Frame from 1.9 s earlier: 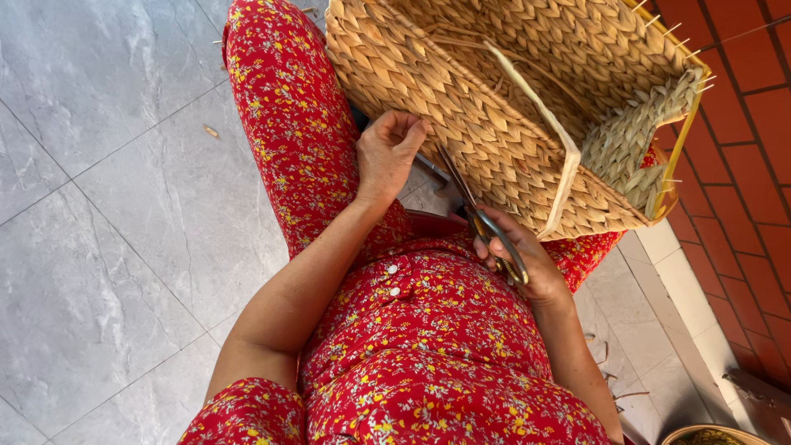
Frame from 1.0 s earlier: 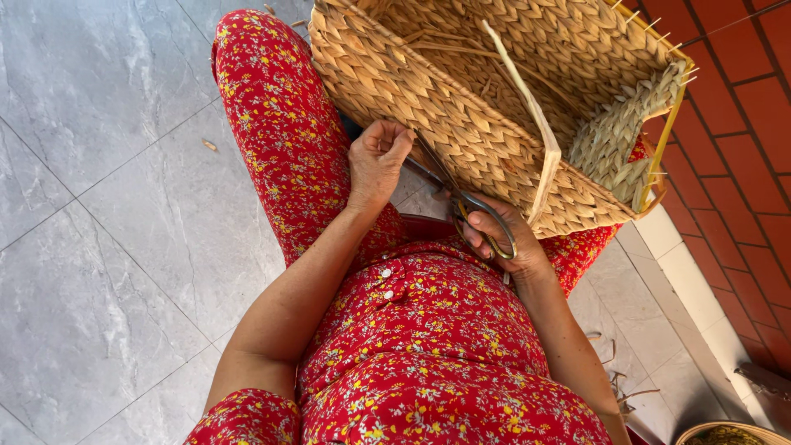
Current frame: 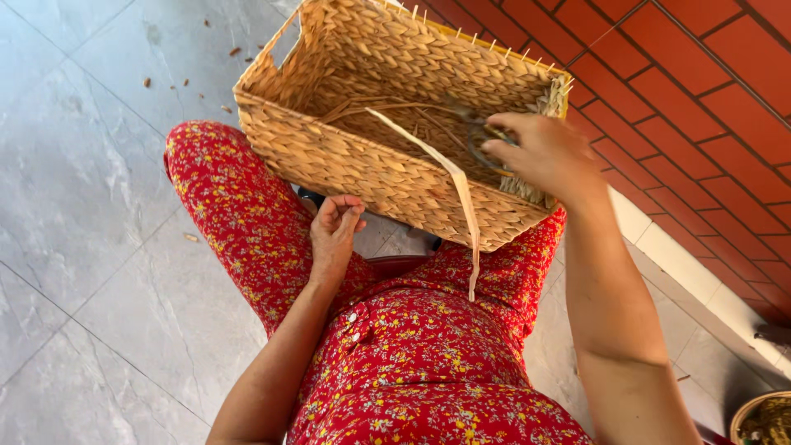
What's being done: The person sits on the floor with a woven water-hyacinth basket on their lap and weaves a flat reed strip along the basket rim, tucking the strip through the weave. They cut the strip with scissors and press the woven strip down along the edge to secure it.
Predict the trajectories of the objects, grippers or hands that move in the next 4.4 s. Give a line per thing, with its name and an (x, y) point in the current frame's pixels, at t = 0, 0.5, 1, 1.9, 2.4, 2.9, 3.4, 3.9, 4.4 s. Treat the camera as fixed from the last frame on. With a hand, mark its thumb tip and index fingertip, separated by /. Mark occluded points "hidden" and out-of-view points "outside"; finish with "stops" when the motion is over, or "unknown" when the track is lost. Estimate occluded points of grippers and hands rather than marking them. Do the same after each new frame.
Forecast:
woven water-hyacinth basket: (402, 124) (402, 124) (402, 124) (402, 124) (411, 117) (413, 155) (431, 156) (425, 151) (432, 154)
metal scissors: (484, 133) (468, 162) stops
wide flat reed strip: (565, 187) (565, 187) (560, 185) (629, 209) (551, 145) (544, 166) (476, 221) (447, 172) (411, 168)
long thin pale reed strip: (451, 169) (451, 169) (455, 193) (427, 113) (418, 119) stops
left hand: (358, 200)/(358, 198) (357, 212)/(356, 207) (459, 218)/(436, 211) (503, 205)/(500, 195) (528, 225)/(518, 224) (426, 252)/(400, 255) (365, 241)/(350, 244) (370, 250)/(363, 235) (361, 255)/(358, 237)
right hand: (487, 146)/(493, 114) (562, 159)/(555, 148) (536, 216)/(556, 180) (632, 207)/(634, 197) (560, 127)/(556, 100) (554, 154)/(537, 148) (506, 220)/(504, 211) (444, 155)/(431, 145) (398, 163)/(390, 167)

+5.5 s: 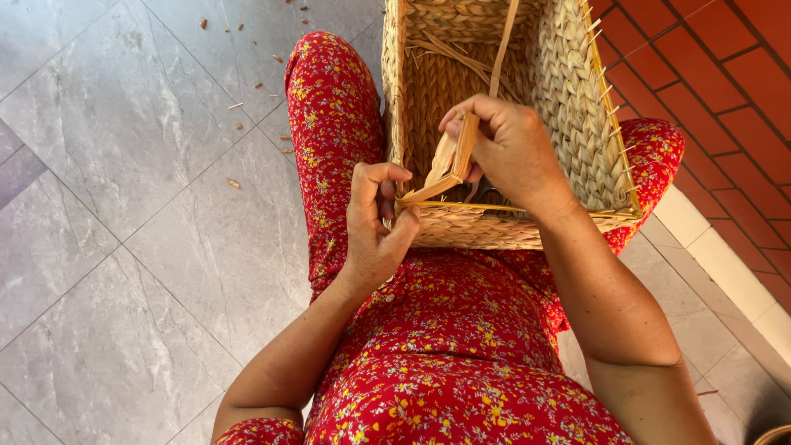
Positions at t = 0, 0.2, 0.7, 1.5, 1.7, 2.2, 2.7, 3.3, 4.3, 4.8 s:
wide flat reed strip: (467, 130) (472, 144) (457, 150) (468, 146) (454, 141) (435, 141) (419, 178) (430, 169) (446, 331) (553, 85)
left hand: (409, 212)/(402, 176) (412, 209)/(402, 175) (416, 207)/(402, 175) (415, 214)/(378, 190) (414, 219)/(401, 213) (425, 213)/(411, 213) (424, 258)/(408, 245) (399, 202)/(399, 192) (406, 207)/(409, 188) (419, 195)/(410, 190)
right hand: (449, 122)/(444, 130) (437, 154)/(435, 152) (421, 186)/(426, 171) (426, 191)/(423, 188) (422, 197)/(419, 198) (420, 196)/(416, 196) (432, 178)/(424, 174) (432, 231)/(418, 221) (420, 290)/(411, 266) (503, 122)/(496, 98)

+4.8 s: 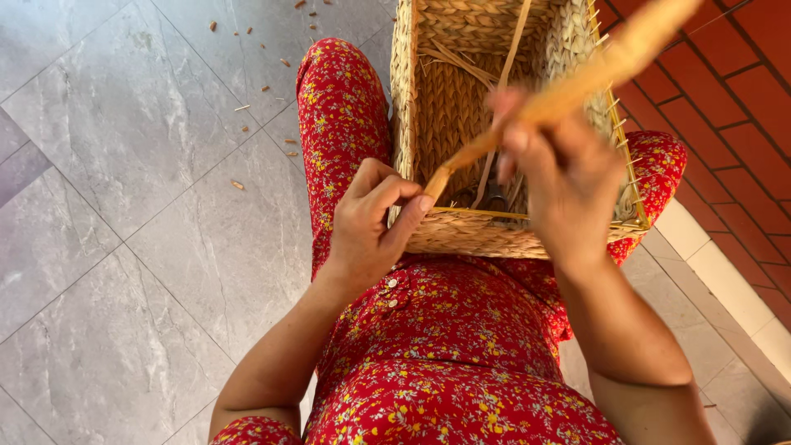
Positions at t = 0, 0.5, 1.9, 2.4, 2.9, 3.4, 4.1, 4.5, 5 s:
wide flat reed strip: (562, 96) (501, 93) (450, 151) (450, 153) (449, 166) (447, 238) (506, 287) (478, 331) (611, 227)
left hand: (426, 202)/(417, 196) (429, 216)/(422, 199) (430, 217)/(429, 195) (426, 207)/(423, 198) (430, 199)/(419, 195) (433, 199)/(422, 195) (432, 206)/(433, 189) (421, 207)/(440, 194) (440, 230)/(445, 203)
right hand: (513, 132)/(507, 107) (512, 67)/(505, 51) (439, 180)/(429, 174) (457, 174)/(458, 132) (445, 224)/(449, 219) (461, 278)/(454, 262) (490, 300)/(492, 286) (503, 371)/(498, 349) (608, 230)/(605, 225)

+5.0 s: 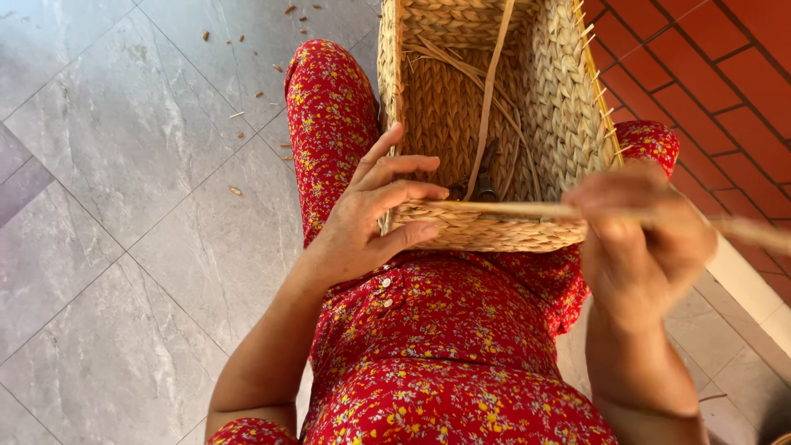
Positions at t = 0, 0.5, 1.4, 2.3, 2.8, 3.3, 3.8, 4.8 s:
wide flat reed strip: (606, 215) (466, 69) (444, 146) (452, 162) (431, 166) (454, 161) (447, 161) (493, 293)
left hand: (433, 226)/(437, 198) (426, 192)/(427, 194) (428, 211)/(412, 191) (424, 215)/(410, 199) (425, 214)/(412, 198) (420, 196)/(419, 193) (416, 189)/(414, 190) (419, 202)/(426, 194)
right hand: (602, 218)/(599, 213) (487, 27)/(481, 10) (431, 166)/(426, 166) (426, 199)/(424, 185) (418, 194)/(407, 176) (482, 191)/(489, 175) (425, 212)/(430, 208) (481, 308)/(477, 284)

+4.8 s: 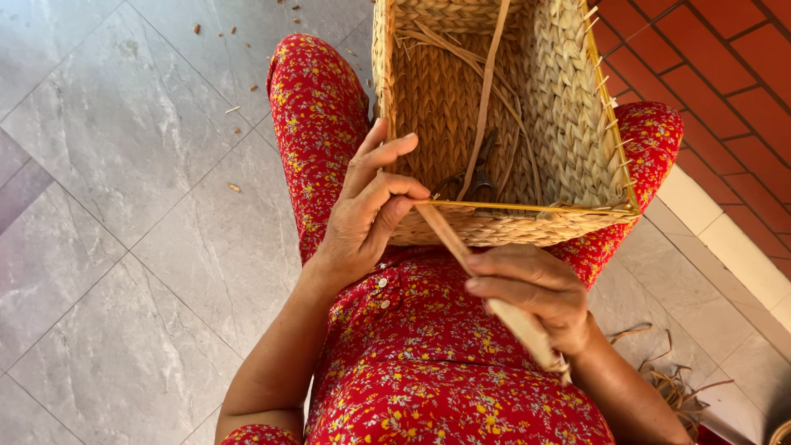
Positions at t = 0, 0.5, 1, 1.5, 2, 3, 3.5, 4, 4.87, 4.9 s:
wide flat reed strip: (492, 290) (507, 290) (464, 92) (480, 129) (464, 148) (439, 154) (447, 160) (440, 152) stops
left hand: (414, 198)/(420, 190) (420, 218)/(429, 196) (427, 201)/(431, 196) (445, 204)/(433, 190) (424, 211)/(413, 200) (427, 208)/(411, 185) (427, 210)/(414, 186) (424, 196)/(416, 190) (419, 183)/(417, 185) (418, 182)/(417, 185)
right hand: (480, 305)/(476, 281) (476, 277)/(476, 253) (479, 74)/(458, 50) (477, 125)/(464, 124) (452, 158)/(440, 149) (429, 188)/(418, 169) (440, 186)/(426, 165) (430, 191)/(423, 165) (448, 214)/(456, 207) (445, 213)/(453, 205)

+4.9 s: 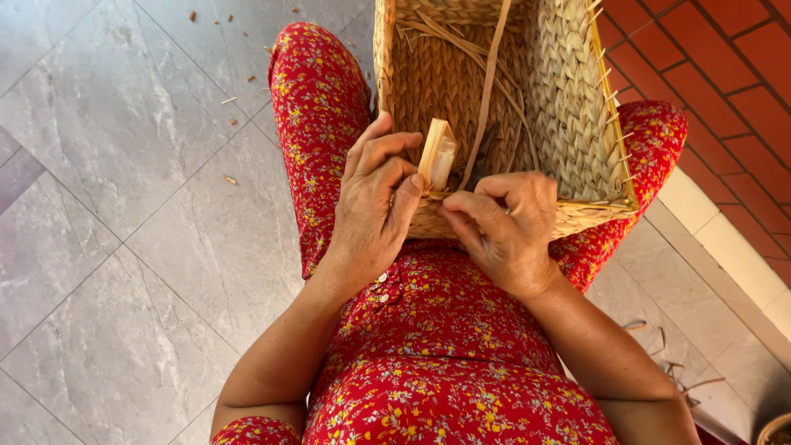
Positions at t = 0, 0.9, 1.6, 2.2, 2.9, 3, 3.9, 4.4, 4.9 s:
wide flat reed strip: (438, 147) (440, 151) (433, 166) (510, 254) (474, 95) (462, 62) (470, 151) (460, 159) (452, 166)
left hand: (420, 177)/(418, 180) (425, 178)/(423, 183) (424, 176)/(420, 178) (432, 183)/(430, 172) (448, 191)/(434, 186) (447, 181)/(435, 181) (446, 195)/(435, 182) (442, 196)/(429, 176) (444, 201)/(431, 173)
right hand: (446, 208)/(455, 201) (441, 196)/(449, 203) (464, 228)/(465, 215) (578, 306)/(576, 296) (517, 41)/(525, 32) (494, 39)/(475, 26) (471, 157)/(469, 147) (453, 181)/(447, 166) (456, 186)/(440, 169)

